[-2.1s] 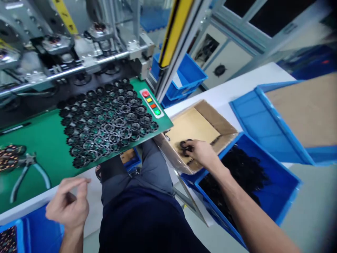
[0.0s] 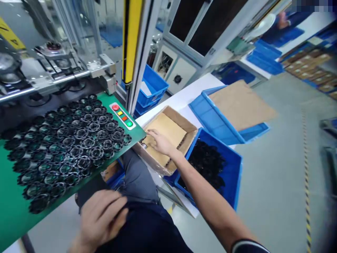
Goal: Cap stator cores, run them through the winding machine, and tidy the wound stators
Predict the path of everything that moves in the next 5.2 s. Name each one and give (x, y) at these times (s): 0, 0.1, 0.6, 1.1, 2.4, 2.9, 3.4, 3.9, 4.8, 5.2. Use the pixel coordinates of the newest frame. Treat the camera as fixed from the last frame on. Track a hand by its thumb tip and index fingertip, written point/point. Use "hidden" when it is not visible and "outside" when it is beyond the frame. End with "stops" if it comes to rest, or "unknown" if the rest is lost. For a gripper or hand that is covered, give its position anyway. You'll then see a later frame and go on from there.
black-capped stator core: (144, 145) (144, 145) (144, 143) (145, 140) (78, 118) (80, 122) hidden hidden hidden hidden
black-capped stator core: hidden hidden (145, 138) (164, 140) (94, 107) (94, 108) hidden hidden hidden hidden
left hand: (131, 196)/(131, 191) (146, 181)/(148, 175) (151, 146)/(147, 141) (159, 148)/(157, 147) (81, 115)/(84, 114) (79, 117)/(85, 118) (62, 128)/(67, 121) (54, 149)/(58, 139) (14, 206)/(16, 204) (22, 202)/(23, 200)
right hand: (150, 143)/(145, 135) (145, 142)/(142, 135) (146, 144)/(142, 138) (162, 142)/(161, 138) (91, 108)/(91, 109) (92, 108)/(93, 113) (130, 114)/(129, 117) (143, 148)/(141, 149) (66, 123)/(69, 122) (69, 123)/(75, 124)

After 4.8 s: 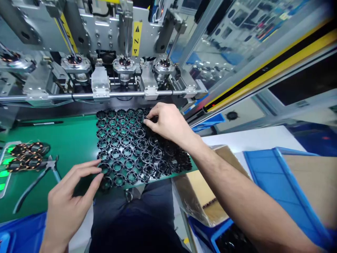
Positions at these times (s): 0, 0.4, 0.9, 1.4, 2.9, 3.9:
black-capped stator core: (151, 121) (150, 123) (144, 135) (142, 132) (148, 155) hidden
left hand: (99, 174)/(100, 173) (106, 174)/(108, 174) (97, 171)/(96, 172) (93, 169)/(90, 169) (92, 170)/(89, 169) (130, 127)/(135, 118)
right hand: (145, 120)/(145, 119) (146, 120)/(146, 122) (146, 138)/(141, 136) (146, 129)/(141, 124) (151, 156)/(148, 153) (150, 117)/(145, 114)

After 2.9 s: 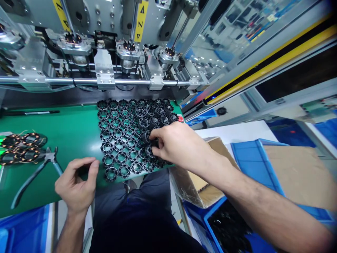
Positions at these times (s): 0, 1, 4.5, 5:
tan paper separator sheet: (200, 179) (200, 179) (201, 230) hidden
left hand: (95, 161)/(93, 160) (136, 117)/(141, 107) (177, 228)/(183, 222) unknown
right hand: (156, 146)/(152, 144) (153, 107)/(148, 105) outside (218, 218)/(217, 213)

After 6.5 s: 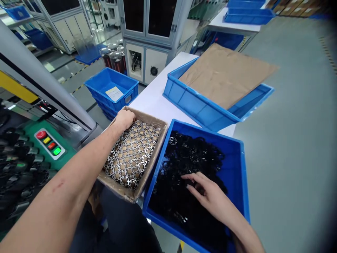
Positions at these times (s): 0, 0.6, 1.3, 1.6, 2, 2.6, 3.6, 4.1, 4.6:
steel stator core: hidden (127, 127) outside outside outside outside outside outside outside
black plastic stator cap: hidden (192, 180) (179, 209) outside outside outside outside outside outside
black plastic stator cap: hidden hidden (186, 213) outside outside outside outside outside outside
left hand: (137, 124)/(133, 121) (126, 127)/(129, 121) (54, 246)/outside outside outside/(68, 240) outside/(72, 240) outside/(77, 240) outside outside/(86, 247)
right hand: (188, 185)/(181, 180) (183, 181)/(185, 174) (173, 208)/(178, 195) outside outside outside outside outside outside

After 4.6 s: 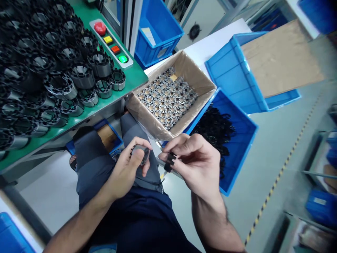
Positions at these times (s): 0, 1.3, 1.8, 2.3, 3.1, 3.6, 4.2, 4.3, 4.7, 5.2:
steel stator core: (140, 155) (75, 149) (21, 104) hidden hidden hidden hidden hidden hidden hidden
black plastic stator cap: (132, 153) (62, 154) (19, 99) hidden hidden hidden hidden hidden hidden hidden
steel stator core: hidden hidden hidden hidden hidden (200, 88) (197, 92) (197, 93) stops
steel stator core: hidden hidden hidden hidden hidden (189, 104) (185, 107) stops
black plastic stator cap: hidden hidden hidden hidden hidden (216, 120) (197, 98) (193, 100) stops
left hand: (141, 145)/(152, 147) (84, 156)/(64, 134) (41, 109)/(19, 86) (59, 131)/(30, 107) (167, 125)/(167, 122) (190, 100)/(191, 99) (194, 86)/(193, 94) (194, 88)/(193, 93) (195, 90)/(194, 95) (194, 91)/(194, 95)

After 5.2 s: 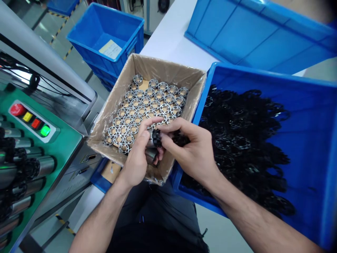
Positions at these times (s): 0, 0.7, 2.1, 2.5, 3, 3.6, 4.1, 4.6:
steel stator core: (151, 138) (154, 146) (154, 138) (154, 140) (156, 119) (148, 111) stops
steel stator core: (151, 155) hidden (154, 156) (153, 156) (156, 150) (160, 143) (156, 139) (159, 142)
black plastic stator cap: (157, 138) (152, 155) hidden hidden hidden hidden hidden hidden
black plastic stator cap: (180, 139) hidden (161, 136) (162, 139) (151, 120) (144, 114) stops
left hand: (148, 128)/(161, 121) (186, 156)/(167, 149) (152, 129)/(163, 127) (149, 127)/(164, 123) (168, 115)/(159, 107) (157, 117)/(172, 142) (153, 130)/(168, 124) (157, 131)/(171, 127)
right hand: (160, 134)/(158, 135) (185, 143)/(178, 123) (166, 133)/(160, 133) (167, 134)/(163, 134) (203, 123)/(198, 121) (202, 166)/(208, 168) (158, 152)/(160, 133) (162, 154)/(165, 138)

